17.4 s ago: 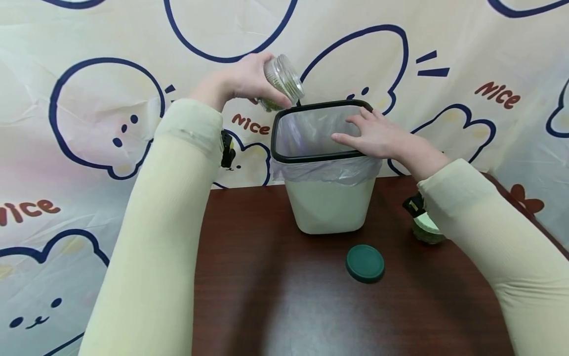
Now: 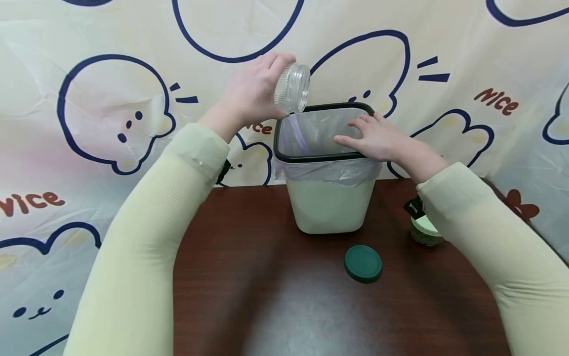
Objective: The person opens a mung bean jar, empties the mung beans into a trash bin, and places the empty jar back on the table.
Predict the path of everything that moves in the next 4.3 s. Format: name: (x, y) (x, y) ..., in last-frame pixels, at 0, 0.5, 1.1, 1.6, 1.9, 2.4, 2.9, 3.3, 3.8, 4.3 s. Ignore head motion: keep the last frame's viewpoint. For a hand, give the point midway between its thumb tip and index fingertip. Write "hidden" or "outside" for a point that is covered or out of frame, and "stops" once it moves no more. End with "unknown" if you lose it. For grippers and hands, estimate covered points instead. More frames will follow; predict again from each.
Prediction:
small clear open jar: (291, 87) (285, 79) (273, 91) (241, 112) (232, 136) (238, 188) (234, 215) (239, 223) (243, 229) (243, 233)
left hand: (286, 87) (286, 76) (276, 87) (240, 102) (228, 122) (238, 181) (230, 210) (236, 224) (240, 229) (239, 233)

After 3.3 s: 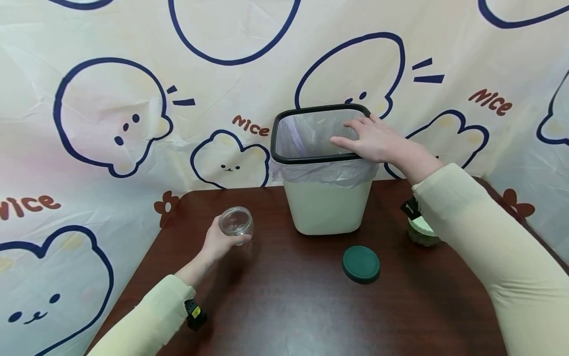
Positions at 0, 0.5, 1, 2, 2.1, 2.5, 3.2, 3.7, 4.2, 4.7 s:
small clear open jar: (236, 224) (240, 230) (240, 234) stops
left hand: (234, 226) (238, 231) (237, 235) (233, 232) (233, 228) (240, 216) (258, 208) (262, 204) (273, 206) (284, 209)

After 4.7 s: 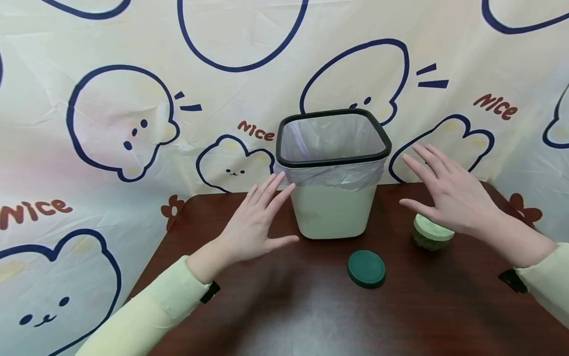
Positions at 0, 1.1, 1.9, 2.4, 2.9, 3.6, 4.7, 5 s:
mung bean jar with light green lid: (432, 231) (432, 231) (432, 231) (432, 229) (432, 228) (436, 227) (438, 201) (428, 201)
left hand: (290, 213) (325, 233) (337, 235) (345, 235) (348, 233) (356, 231) (382, 219) (385, 214)
right hand: (396, 181) (429, 200) (435, 214) (433, 220) (430, 226) (432, 224) (432, 199) (422, 199)

